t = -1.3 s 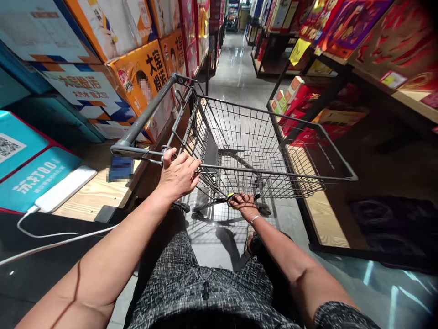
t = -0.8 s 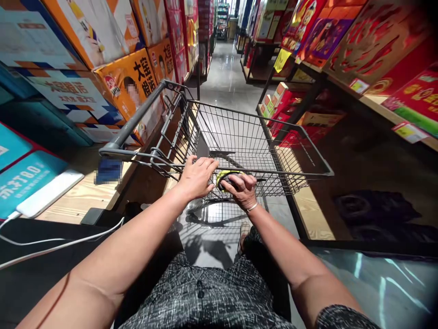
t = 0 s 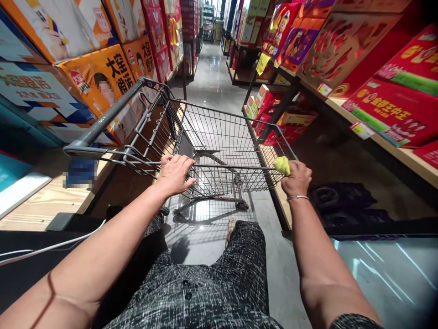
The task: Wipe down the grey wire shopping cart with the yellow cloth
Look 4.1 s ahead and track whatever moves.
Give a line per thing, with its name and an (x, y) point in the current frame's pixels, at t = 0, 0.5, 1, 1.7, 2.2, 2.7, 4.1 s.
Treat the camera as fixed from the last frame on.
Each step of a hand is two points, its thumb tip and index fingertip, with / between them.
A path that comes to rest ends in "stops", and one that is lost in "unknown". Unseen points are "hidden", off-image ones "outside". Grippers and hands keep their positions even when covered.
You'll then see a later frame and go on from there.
grey wire shopping cart: (205, 146) (210, 142) (209, 141) (211, 140) (211, 140) (209, 140) (210, 145)
yellow cloth with black grip: (283, 166) (220, 169) (228, 193) (240, 190) (269, 176) (257, 190) (284, 172)
left hand: (194, 177)/(195, 164) (207, 175)/(217, 162) (211, 181)/(215, 164) (211, 181)/(215, 164) (212, 182)/(214, 164) (213, 183)/(214, 164) (213, 175)/(217, 157)
right hand: (284, 177)/(281, 163) (222, 178)/(214, 173) (231, 196)/(226, 195) (244, 195)/(238, 192) (272, 181)/(271, 174) (260, 193)/(259, 188) (289, 175)/(286, 171)

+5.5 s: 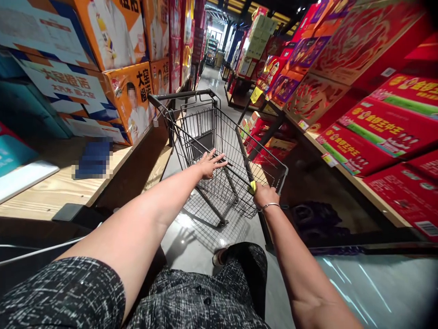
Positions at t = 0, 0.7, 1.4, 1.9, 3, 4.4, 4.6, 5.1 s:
grey wire shopping cart: (220, 155) (219, 156) (217, 156) (218, 157) (220, 168) (215, 166) (213, 165) (210, 162)
yellow cloth with black grip: (254, 186) (228, 214) (218, 222) (239, 207) (191, 229) (218, 202) (192, 201) (228, 204)
left hand: (209, 176)/(226, 163) (219, 190)/(225, 179) (219, 188)/(223, 181) (223, 202)/(235, 193) (197, 187)/(188, 198) (198, 194)/(197, 197) (194, 190)/(194, 195) (187, 185)/(187, 179)
right hand: (259, 192)/(257, 187) (236, 218)/(224, 211) (217, 228)/(212, 226) (250, 219)/(240, 204) (194, 236)/(187, 236) (223, 215)/(214, 201) (196, 210)/(187, 204) (230, 212)/(222, 209)

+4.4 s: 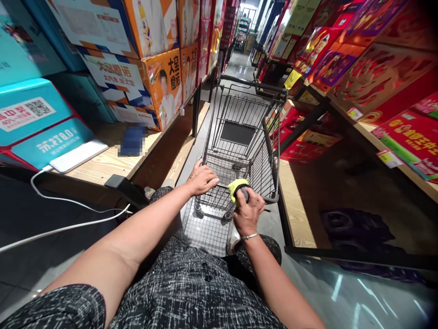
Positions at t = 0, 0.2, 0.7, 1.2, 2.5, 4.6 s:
grey wire shopping cart: (237, 154) (235, 153) (233, 150) (232, 149) (230, 149) (228, 147)
yellow cloth with black grip: (238, 190) (212, 186) (248, 193) hidden (227, 187) hidden
left hand: (218, 180)/(217, 183) (214, 176)/(214, 181) (208, 171)/(209, 166) (216, 177)/(216, 174) (211, 166)/(213, 177) (219, 182)/(212, 184)
right hand: (242, 203)/(234, 189) (215, 195)/(207, 188) (250, 201)/(242, 197) unknown

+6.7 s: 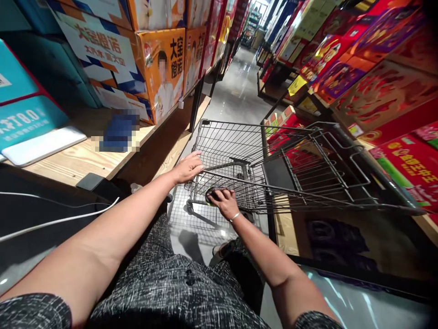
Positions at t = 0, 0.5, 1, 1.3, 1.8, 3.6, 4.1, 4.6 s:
grey wire shopping cart: (267, 169) (274, 176) (273, 180) (270, 182) (264, 177) (270, 176) (275, 177) (273, 180)
yellow cloth with black grip: (213, 195) (215, 198) (230, 178) (208, 172) (283, 195) (203, 192) (237, 185) (215, 207)
left hand: (203, 167)/(201, 173) (214, 179)/(217, 172) (203, 176)/(218, 156) (207, 179)/(214, 148) (206, 176)/(214, 167) (220, 155)/(220, 166) (219, 165)/(219, 167) (220, 169)/(219, 168)
right hand: (218, 200)/(210, 198) (217, 205)/(209, 201) (231, 189)/(223, 181) (212, 178)/(203, 170) (285, 203)/(282, 196) (200, 199)/(196, 196) (240, 194)/(232, 184) (212, 207)/(209, 209)

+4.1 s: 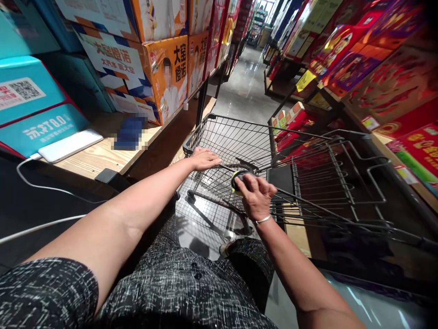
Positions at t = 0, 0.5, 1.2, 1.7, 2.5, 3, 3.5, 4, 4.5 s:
grey wire shopping cart: (277, 172) (275, 175) (275, 171) (271, 174) (274, 173) (273, 173) (271, 174) (263, 169) (258, 166)
yellow cloth with black grip: (240, 180) (219, 203) (217, 163) (315, 207) (226, 201) (256, 201) (241, 207) (236, 206) (231, 206)
left hand: (221, 161)/(221, 163) (222, 165)/(221, 165) (213, 171)/(222, 153) (222, 176)/(229, 152) (239, 169)/(238, 172) (237, 183)/(247, 167) (239, 186)/(247, 172) (228, 161)/(228, 163) (246, 179)/(250, 175)
right hand: (242, 189)/(234, 179) (216, 203)/(214, 206) (223, 171)/(216, 163) (318, 217)/(311, 209) (221, 207)/(216, 204) (255, 209)/(249, 204) (246, 213)/(239, 208) unknown

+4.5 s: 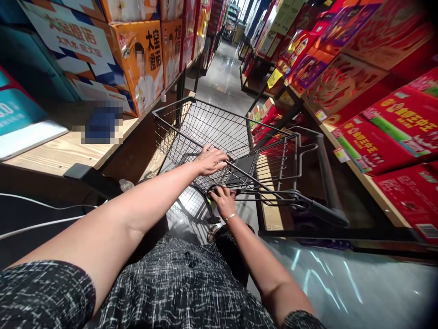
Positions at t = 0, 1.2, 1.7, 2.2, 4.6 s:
grey wire shopping cart: (236, 154) (232, 152) (228, 150) (224, 150) (225, 145)
yellow cloth with black grip: (214, 193) (251, 179) (240, 183) (323, 230) (292, 164)
left hand: (226, 165)/(230, 163) (215, 172)/(229, 160) (213, 167)/(222, 160) (215, 164)/(218, 156) (196, 137)/(203, 150)
right hand: (217, 196)/(211, 193) (251, 188)/(245, 177) (246, 189)/(237, 181) (328, 241)/(316, 223) (290, 177)/(291, 171)

